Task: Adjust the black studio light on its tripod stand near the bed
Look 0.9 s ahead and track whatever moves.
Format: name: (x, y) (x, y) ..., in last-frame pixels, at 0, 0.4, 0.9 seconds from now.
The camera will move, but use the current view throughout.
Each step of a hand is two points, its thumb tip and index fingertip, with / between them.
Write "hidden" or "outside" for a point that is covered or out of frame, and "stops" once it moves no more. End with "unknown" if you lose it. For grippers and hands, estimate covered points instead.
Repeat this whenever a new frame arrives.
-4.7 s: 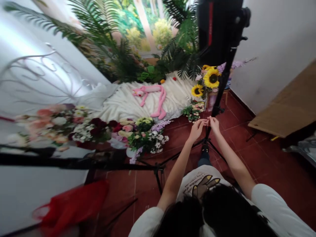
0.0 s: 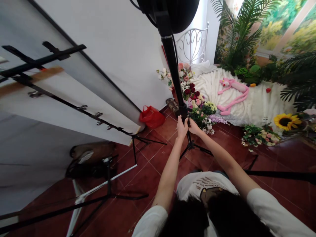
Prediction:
black studio light on tripod stand: (174, 70) (171, 54) (172, 50)
left hand: (187, 118)/(184, 114) (184, 110)/(184, 109) (184, 107)/(184, 106)

